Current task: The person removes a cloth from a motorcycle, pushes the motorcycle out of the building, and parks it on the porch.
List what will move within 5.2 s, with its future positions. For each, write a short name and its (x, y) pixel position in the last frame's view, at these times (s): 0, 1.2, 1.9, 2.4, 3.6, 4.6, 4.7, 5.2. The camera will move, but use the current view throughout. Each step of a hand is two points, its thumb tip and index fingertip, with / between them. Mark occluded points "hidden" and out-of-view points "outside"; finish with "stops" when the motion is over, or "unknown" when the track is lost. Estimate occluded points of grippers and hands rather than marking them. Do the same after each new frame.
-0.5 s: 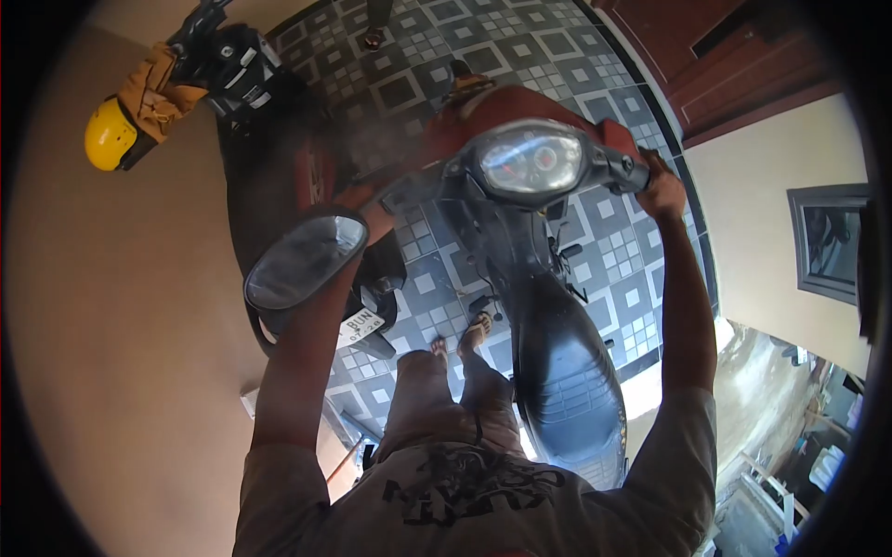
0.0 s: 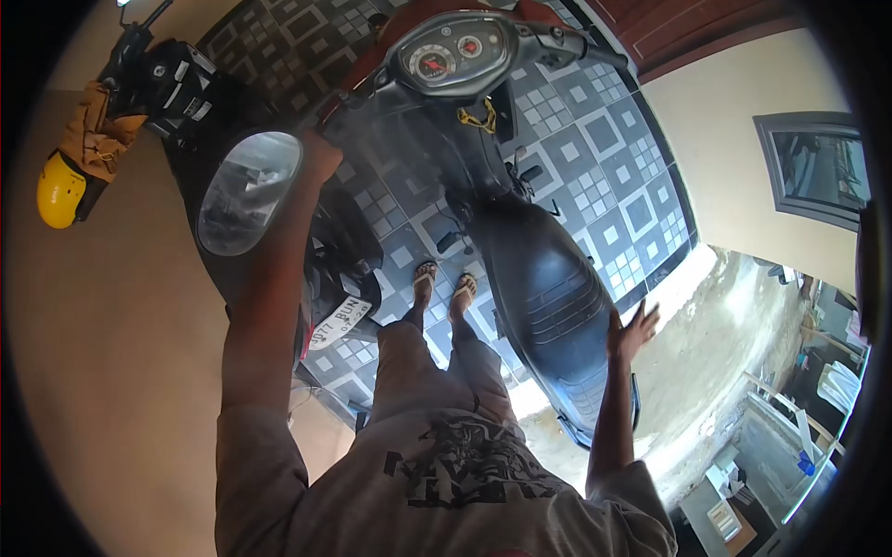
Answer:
red and black motorcycle: (502, 223) (503, 241) (536, 254) (566, 270) (572, 249) (540, 234) stops
left hand: (333, 152)/(324, 133) (350, 135)/(343, 118) (355, 144)/(347, 126) (338, 127)/(332, 118) (352, 138)/(344, 125) (349, 132)/(343, 119) (352, 134)/(345, 122) (356, 137)/(346, 121)
right hand: (615, 310)/(648, 298) (599, 370)/(628, 365) (601, 373)/(628, 369) (607, 381)/(633, 376) (614, 384)/(639, 379) unknown

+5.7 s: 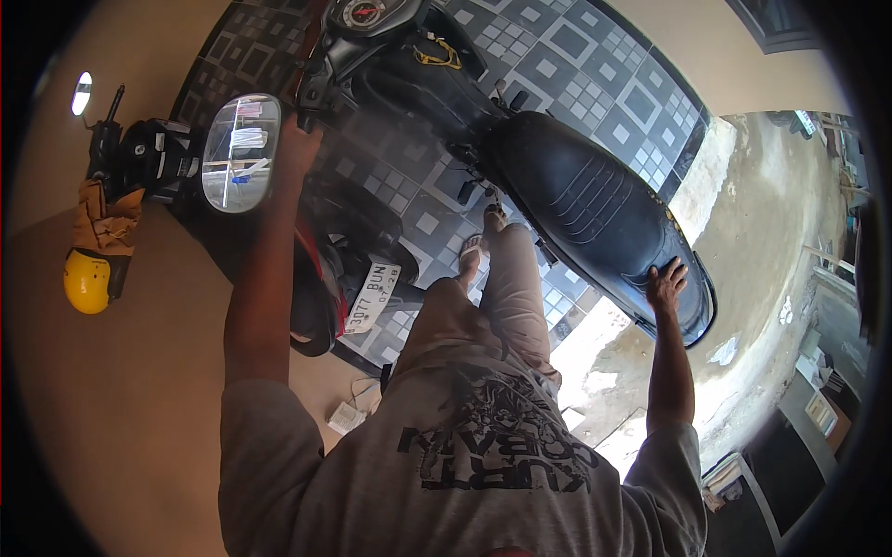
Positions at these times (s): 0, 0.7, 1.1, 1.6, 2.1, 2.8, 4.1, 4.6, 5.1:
red and black motorcycle: (502, 142) (509, 143) (500, 145) (497, 147) (501, 140) (506, 130) (578, 161) (579, 153) (583, 150)
left hand: (319, 126)/(309, 118) (323, 124)/(314, 116) (321, 127)/(311, 121) (321, 125)/(312, 118) (326, 126)/(317, 120) (316, 128)/(308, 120) (296, 134)/(295, 120) (297, 139)/(299, 128) (294, 138)/(296, 135)
right hand: (653, 269)/(678, 259) (655, 269)/(680, 260) (655, 271)/(680, 260) (656, 269)/(681, 259) (657, 270)/(681, 260) (697, 339)/(686, 345) (697, 348)/(681, 342) (701, 352)/(684, 348) (705, 351)/(685, 350)

